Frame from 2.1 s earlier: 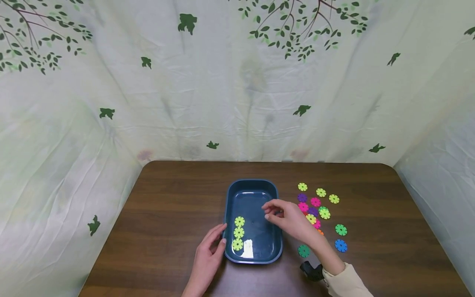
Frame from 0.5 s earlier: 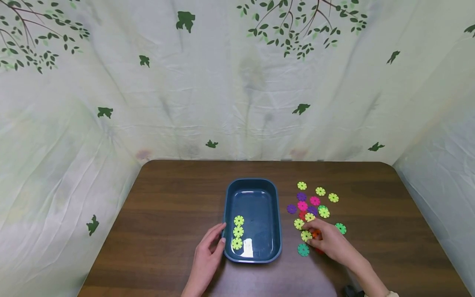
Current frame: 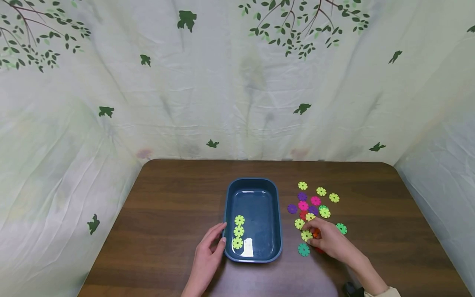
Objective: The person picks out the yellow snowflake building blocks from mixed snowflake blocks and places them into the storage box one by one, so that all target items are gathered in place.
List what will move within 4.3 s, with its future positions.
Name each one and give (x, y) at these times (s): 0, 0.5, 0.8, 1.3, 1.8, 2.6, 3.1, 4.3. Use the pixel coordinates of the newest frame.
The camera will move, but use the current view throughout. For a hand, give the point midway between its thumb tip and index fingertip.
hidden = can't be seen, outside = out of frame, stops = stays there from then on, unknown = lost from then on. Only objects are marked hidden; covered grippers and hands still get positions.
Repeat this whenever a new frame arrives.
yellow snowflake block: (307, 236) (307, 234) (307, 233) (305, 231) (302, 225) (292, 212) (280, 208) (252, 204)
right hand: (297, 236) (298, 234) (300, 231) (299, 230) (297, 222) (286, 210) (274, 205) (246, 200)

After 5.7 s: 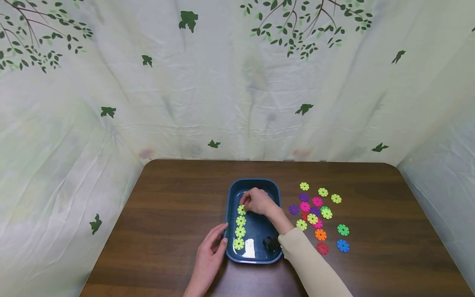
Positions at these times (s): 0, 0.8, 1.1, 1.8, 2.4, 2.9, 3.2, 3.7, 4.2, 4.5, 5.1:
right hand: (236, 205) (235, 205) (235, 204) (234, 200) (247, 207) (265, 212) (276, 217) (292, 223) (293, 225) stops

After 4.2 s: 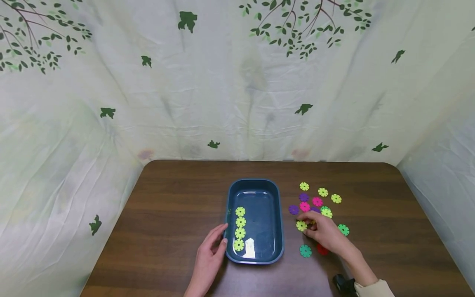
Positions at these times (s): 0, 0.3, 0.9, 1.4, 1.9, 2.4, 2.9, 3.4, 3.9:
yellow snowflake block: (301, 225) (302, 226) (305, 226) (305, 220) (294, 210) (282, 202) (269, 200) (254, 197) (248, 195)
right hand: (293, 225) (293, 227) (295, 228) (299, 218) (289, 208) (276, 200) (262, 196) (249, 194) (243, 192)

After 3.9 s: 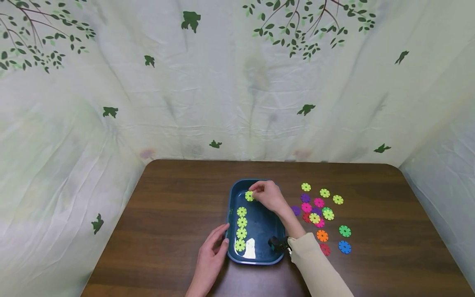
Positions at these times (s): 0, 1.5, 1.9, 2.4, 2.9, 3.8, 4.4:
right hand: (245, 192) (238, 198) (238, 198) (237, 197) (240, 193) (271, 203) (295, 214)

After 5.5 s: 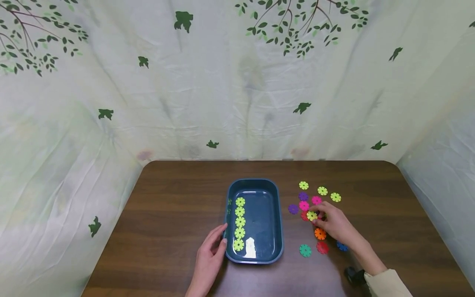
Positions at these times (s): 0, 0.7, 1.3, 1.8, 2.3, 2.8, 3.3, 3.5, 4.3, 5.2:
yellow snowflake block: (312, 216) (313, 215) (307, 214) (295, 214) (282, 212) (271, 214) (261, 218) (255, 220) (248, 234) (251, 241)
right hand: (304, 217) (305, 216) (301, 213) (288, 211) (275, 210) (263, 212) (253, 214) (247, 216) (239, 229) (242, 235)

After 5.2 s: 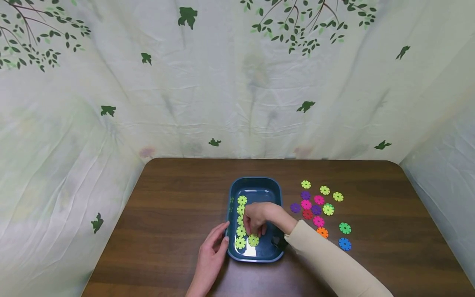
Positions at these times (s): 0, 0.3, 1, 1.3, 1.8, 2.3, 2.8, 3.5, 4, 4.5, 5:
yellow snowflake block: (329, 210) (329, 210) (329, 210) (329, 210) (329, 210) (329, 210) (329, 210) (329, 209) (329, 208) (326, 210) (313, 212)
right hand: (244, 234) (243, 233) (240, 217) (247, 217) (260, 211) (283, 209) (309, 211) (319, 209) (320, 209) (319, 208) (307, 210)

